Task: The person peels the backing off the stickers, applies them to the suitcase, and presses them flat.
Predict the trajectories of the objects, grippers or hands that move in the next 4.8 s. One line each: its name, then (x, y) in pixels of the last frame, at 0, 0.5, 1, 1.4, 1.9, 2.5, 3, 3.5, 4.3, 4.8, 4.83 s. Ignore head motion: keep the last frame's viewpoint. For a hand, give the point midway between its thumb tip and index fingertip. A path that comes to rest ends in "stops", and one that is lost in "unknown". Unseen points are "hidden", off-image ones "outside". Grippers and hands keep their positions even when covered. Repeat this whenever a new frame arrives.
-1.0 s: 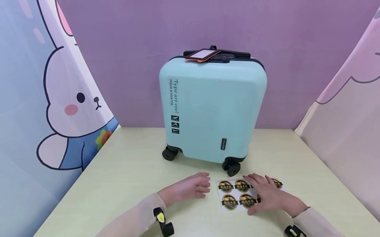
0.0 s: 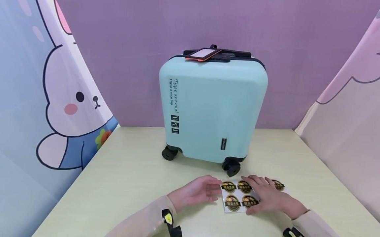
white sheet of round stickers: (256, 195) (254, 193) (246, 187) (239, 184) (237, 182) (235, 178) (234, 174) (233, 173) (235, 175) (237, 177) (237, 177)
round black and gold sticker: (229, 187) (227, 182) (222, 175) (216, 171) (214, 169) (213, 166) (213, 163) (213, 161) (213, 165) stops
left hand: (219, 182) (218, 178) (214, 174) (210, 170) (208, 168) (207, 164) (207, 160) (207, 160) (209, 165) stops
right hand: (243, 194) (240, 192) (235, 187) (227, 181) (222, 169) (214, 163) (213, 160) (212, 159) (213, 162) stops

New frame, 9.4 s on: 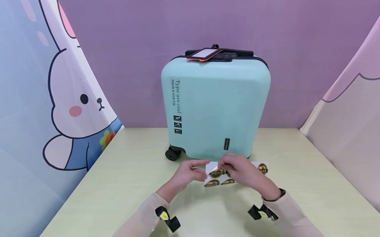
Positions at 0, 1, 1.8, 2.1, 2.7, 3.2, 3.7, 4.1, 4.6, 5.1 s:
white sheet of round stickers: (237, 174) (234, 172) (234, 173) (234, 173) (234, 174) (234, 178) (234, 185) (236, 193) stops
round black and gold sticker: (217, 172) (219, 170) (221, 168) (221, 165) (220, 158) (218, 157) (215, 153) (213, 150) (213, 146) (212, 142)
left hand: (207, 170) (205, 169) (206, 170) (205, 171) (206, 172) (204, 180) (201, 179) (201, 179) (203, 168) (204, 152)
right hand: (220, 169) (221, 168) (223, 164) (223, 161) (222, 155) (220, 152) (218, 148) (216, 145) (215, 141) (214, 136)

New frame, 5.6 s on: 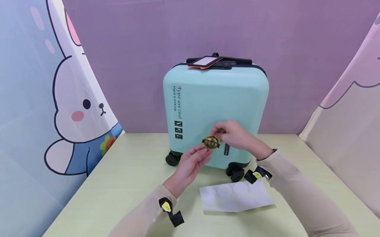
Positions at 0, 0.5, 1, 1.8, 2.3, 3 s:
round black and gold sticker: (211, 142) (207, 137) (202, 127) (197, 114) (196, 106) (193, 97)
left hand: (204, 149) (201, 144) (196, 133) (189, 118) (188, 111) (186, 104)
right hand: (213, 136) (209, 131) (204, 122) (200, 107) (199, 99) (196, 92)

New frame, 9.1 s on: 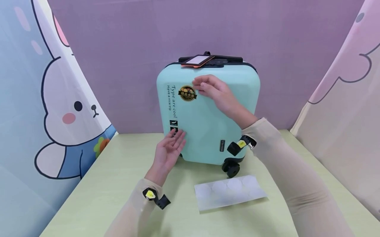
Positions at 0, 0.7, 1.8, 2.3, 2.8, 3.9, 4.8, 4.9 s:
left hand: (174, 133) (181, 148) (194, 159) (204, 171) (211, 185) (218, 206) (215, 191) (215, 189)
right hand: (196, 82) (209, 92) (220, 126) (224, 146) (225, 164) (231, 186) (230, 183) (229, 183)

